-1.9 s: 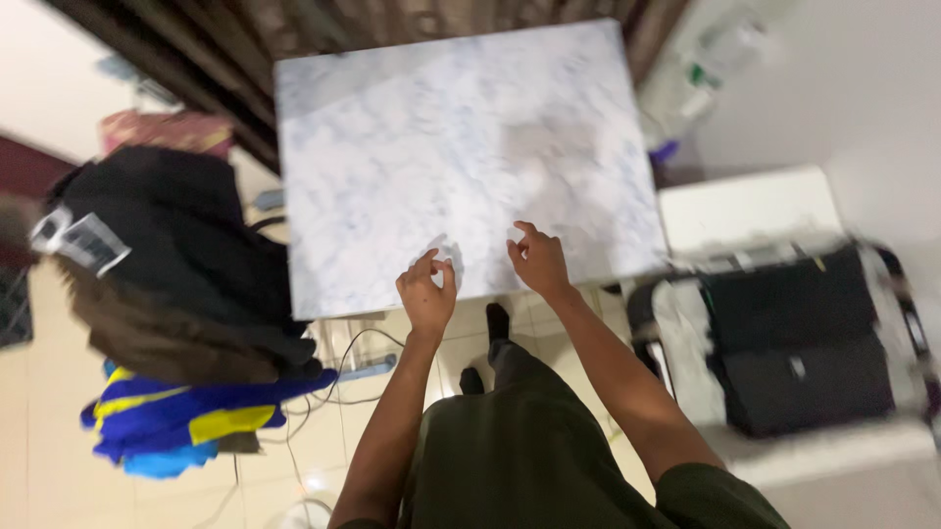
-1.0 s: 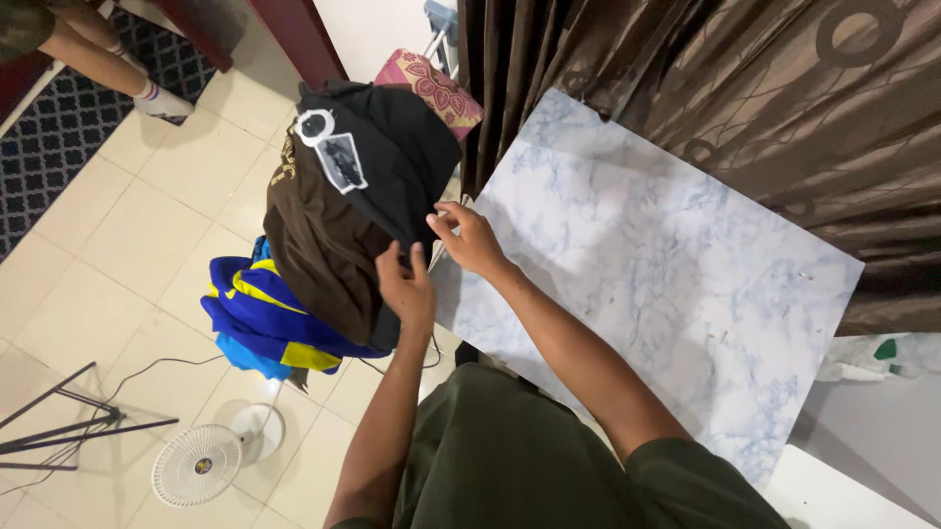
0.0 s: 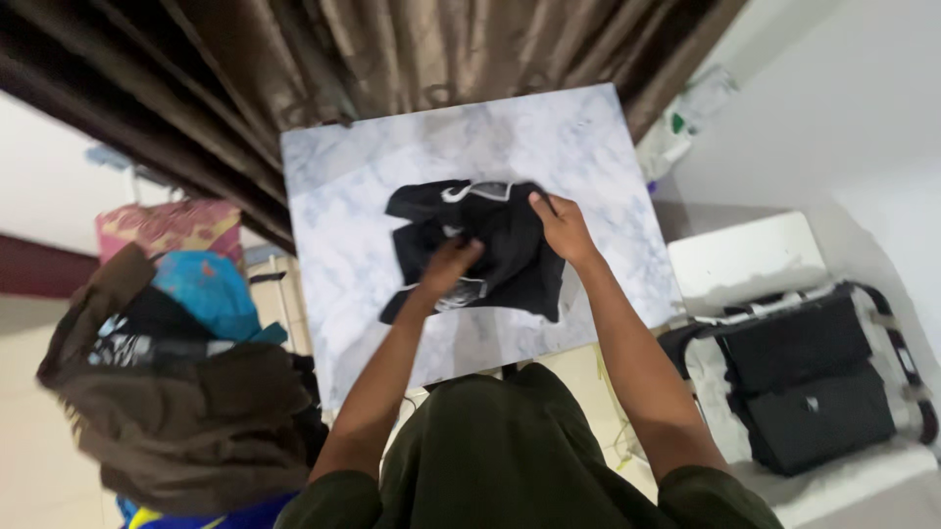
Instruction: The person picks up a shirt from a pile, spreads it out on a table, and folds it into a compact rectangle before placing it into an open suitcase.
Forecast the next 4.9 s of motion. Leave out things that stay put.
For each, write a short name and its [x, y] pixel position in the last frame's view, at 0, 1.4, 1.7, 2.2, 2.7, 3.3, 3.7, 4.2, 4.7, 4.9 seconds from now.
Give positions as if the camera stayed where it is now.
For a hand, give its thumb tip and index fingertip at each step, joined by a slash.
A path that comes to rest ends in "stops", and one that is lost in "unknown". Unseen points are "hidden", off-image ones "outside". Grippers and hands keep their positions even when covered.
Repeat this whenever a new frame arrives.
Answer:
black T-shirt with white print: [482, 247] [596, 99] [544, 176] [519, 223] [555, 218] [594, 157] [537, 186] [511, 203] [518, 134] [510, 173]
left hand: [476, 244]/[469, 246] [478, 112]/[475, 68] [464, 215]/[472, 184] [505, 225]/[482, 229] [547, 162]/[553, 152] [505, 234]/[503, 231] [523, 279]/[485, 239] [442, 207]/[456, 209] [350, 175]/[363, 162] [401, 215]/[388, 205]
right hand: [531, 198]/[532, 214] [693, 62]/[709, 29] [593, 211]/[595, 188] [501, 276]/[494, 263] [552, 226]/[539, 234] [581, 117]/[564, 123] [545, 236]/[543, 213] [520, 248]/[526, 220] [640, 98]/[638, 98] [617, 156]/[629, 148]

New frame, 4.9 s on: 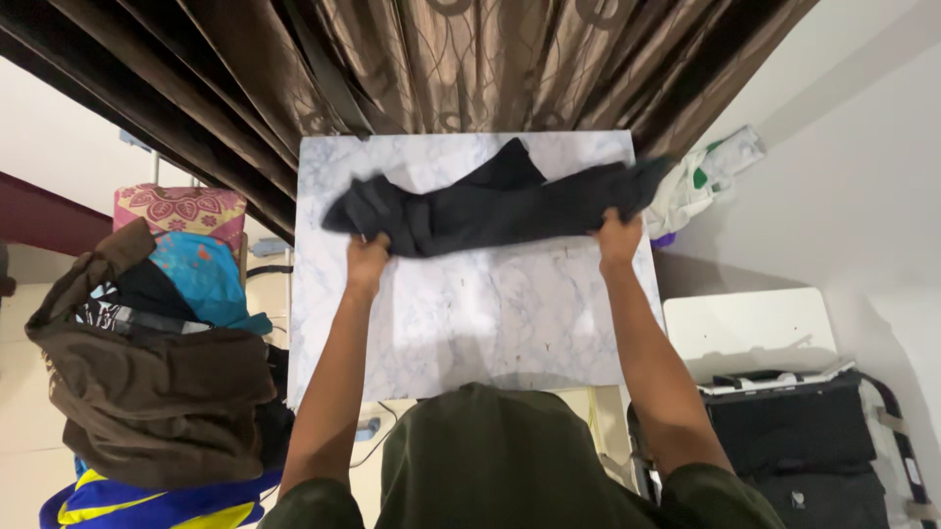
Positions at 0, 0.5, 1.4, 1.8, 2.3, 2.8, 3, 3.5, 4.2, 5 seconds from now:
black T-shirt with white print: [493, 209] [490, 224] [499, 160] [498, 190] [498, 209] [505, 245] [505, 243] [480, 284] [495, 278] [487, 233]
left hand: [387, 235]/[377, 223] [438, 300]/[430, 258] [395, 133]/[381, 106] [423, 268]/[421, 249] [422, 298]/[424, 278] [458, 405]/[454, 374] [460, 367]/[451, 335] [450, 379]/[438, 370] [534, 289]/[515, 256] [533, 340]/[520, 289]
right hand: [609, 203]/[625, 196] [506, 296]/[501, 249] [578, 126]/[589, 98] [558, 256]/[560, 226] [546, 274]/[537, 261] [584, 330]/[586, 310] [546, 358]/[535, 323] [471, 401]/[468, 398] [601, 281]/[611, 281] [613, 284]/[610, 268]

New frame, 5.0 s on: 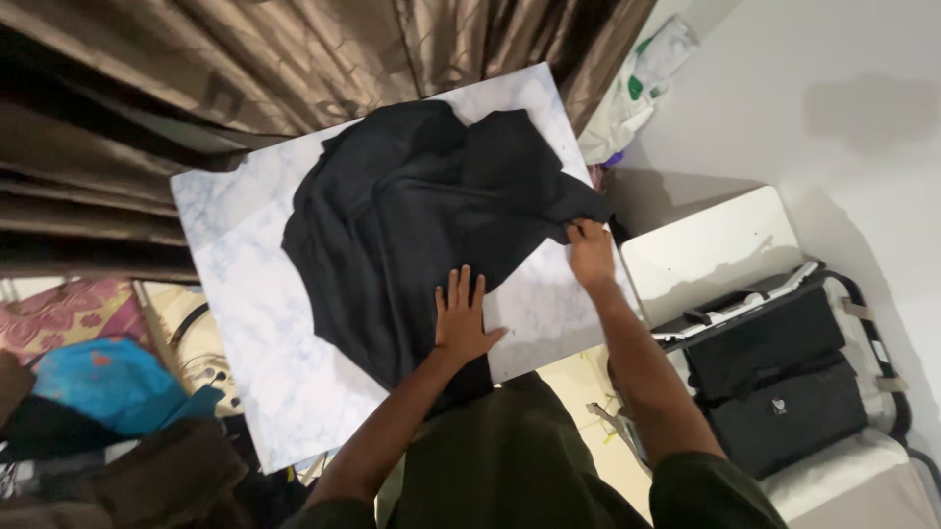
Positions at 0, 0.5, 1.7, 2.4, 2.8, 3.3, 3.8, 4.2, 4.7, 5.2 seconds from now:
black T-shirt with white print: [426, 228] [429, 261] [439, 315] [440, 299] [398, 294] [398, 305] [404, 324] [426, 344] [415, 334] [392, 318]
left hand: [506, 329]/[478, 279] [417, 390]/[401, 337] [398, 375]/[379, 381] [351, 234]/[347, 235] [241, 256]/[215, 262] [384, 330]/[339, 333] [372, 323]/[326, 327] [392, 358]/[357, 363] [310, 278]/[276, 281] [282, 261]/[257, 251]
right hand: [574, 240]/[566, 224] [566, 281]/[573, 263] [499, 300]/[520, 297] [447, 207]/[454, 192] [399, 174]/[398, 160] [415, 295]/[405, 247] [396, 291]/[375, 245] [425, 309]/[409, 273] [332, 282]/[348, 257] [336, 206]/[345, 191]

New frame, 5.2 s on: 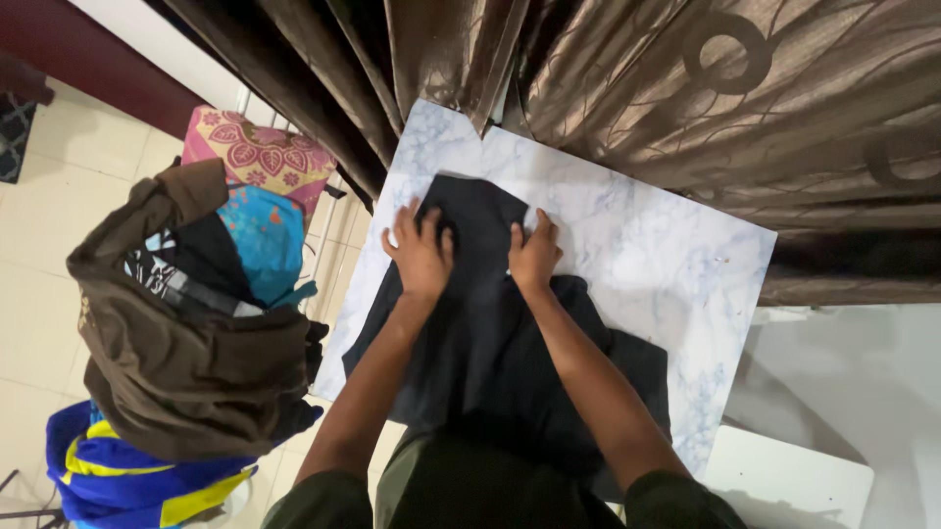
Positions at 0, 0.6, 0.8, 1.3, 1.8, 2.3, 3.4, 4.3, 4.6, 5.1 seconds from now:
black T-shirt with white print: [493, 353] [492, 333] [493, 334] [508, 351] [522, 354] [543, 362] [563, 311] [550, 298] [548, 303] [544, 304]
left hand: [446, 235]/[435, 212] [478, 236]/[443, 195] [462, 215]/[429, 178] [553, 272]/[556, 261] [540, 258]/[545, 248] [592, 300]/[598, 271] [574, 212]/[557, 184] [531, 289]/[514, 248] [509, 297]/[492, 258] [520, 396]/[496, 344]
right hand: [516, 220]/[531, 212] [492, 206]/[505, 179] [547, 261]/[556, 241] [570, 286]/[575, 283] [643, 343]/[639, 325] [662, 332]/[705, 306] [634, 250]/[670, 233] [553, 292]/[593, 266] [634, 336]/[680, 327] [576, 392]/[611, 364]

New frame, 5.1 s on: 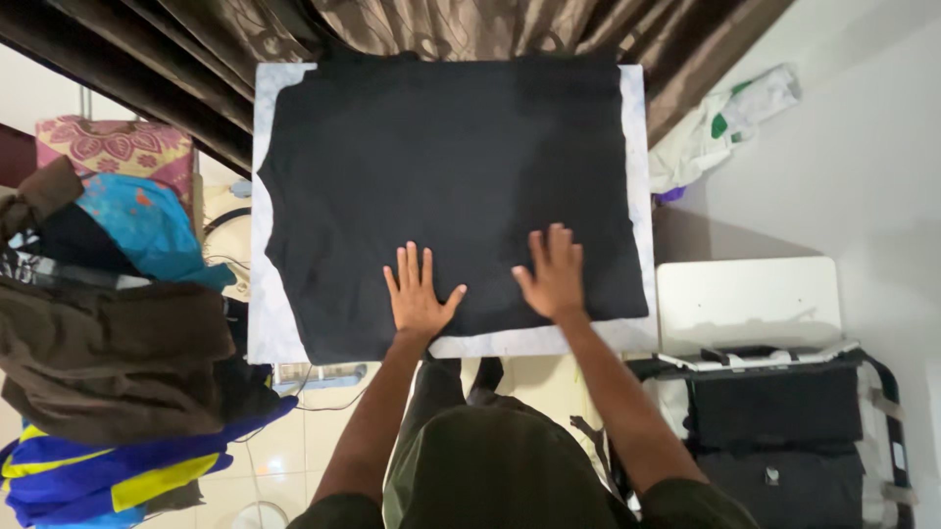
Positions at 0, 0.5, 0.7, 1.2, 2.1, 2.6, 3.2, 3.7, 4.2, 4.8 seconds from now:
black T-shirt with white print: [453, 198] [458, 218] [468, 219] [469, 223] [465, 223] [450, 231] [468, 233] [465, 227] [472, 198] [481, 191]
left hand: [461, 287]/[424, 249] [486, 325]/[456, 283] [435, 317]/[396, 282] [398, 306]/[360, 278] [373, 218]/[347, 186] [365, 237]/[342, 212] [372, 144]/[363, 118] [440, 141]/[419, 110] [456, 85]/[428, 54] [456, 120]/[419, 94]
right hand: [518, 271]/[539, 233] [513, 302]/[536, 269] [537, 295]/[567, 266] [470, 310]/[499, 272] [428, 229]/[460, 192] [425, 248]/[455, 219] [388, 147]/[408, 119] [462, 143]/[486, 115] [532, 101]/[576, 77] [556, 117]/[585, 85]

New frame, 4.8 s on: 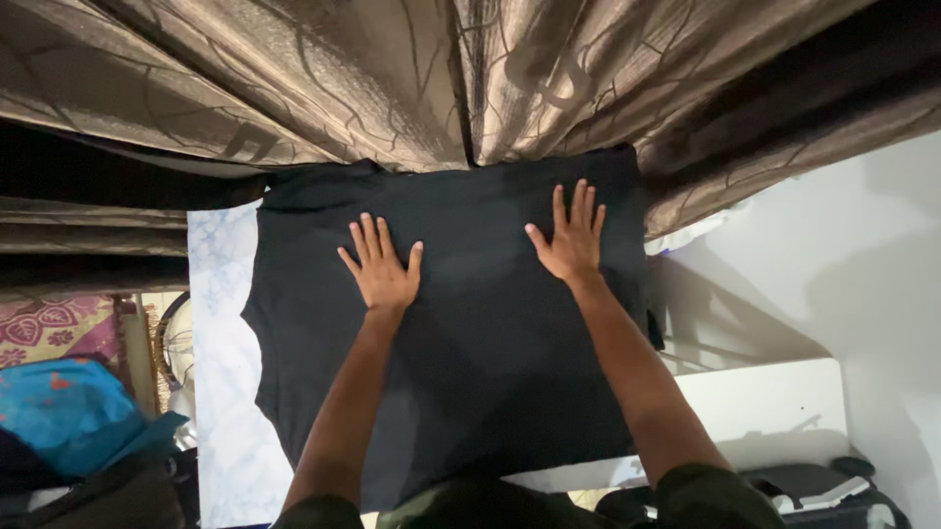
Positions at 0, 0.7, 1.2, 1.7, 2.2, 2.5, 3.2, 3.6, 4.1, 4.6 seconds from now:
black T-shirt with white print: [456, 316] [451, 317] [459, 323] [438, 348] [433, 357] [438, 364] [441, 331] [441, 308] [435, 317] [419, 317]
left hand: [419, 241]/[377, 215] [423, 271]/[386, 243] [401, 356]/[356, 326] [363, 399]/[318, 367] [340, 460]/[301, 427] [330, 460]/[287, 430] [367, 271]/[324, 238] [374, 223]/[336, 189] [357, 294]/[322, 265] [339, 481]/[301, 456]
right hand: [530, 225]/[559, 185] [559, 251]/[604, 223] [496, 335]/[530, 293] [459, 401]/[495, 364] [454, 435]/[488, 396] [442, 438]/[481, 397] [395, 260]/[432, 210] [393, 208]/[428, 160] [387, 283]/[412, 241] [400, 466]/[416, 470]

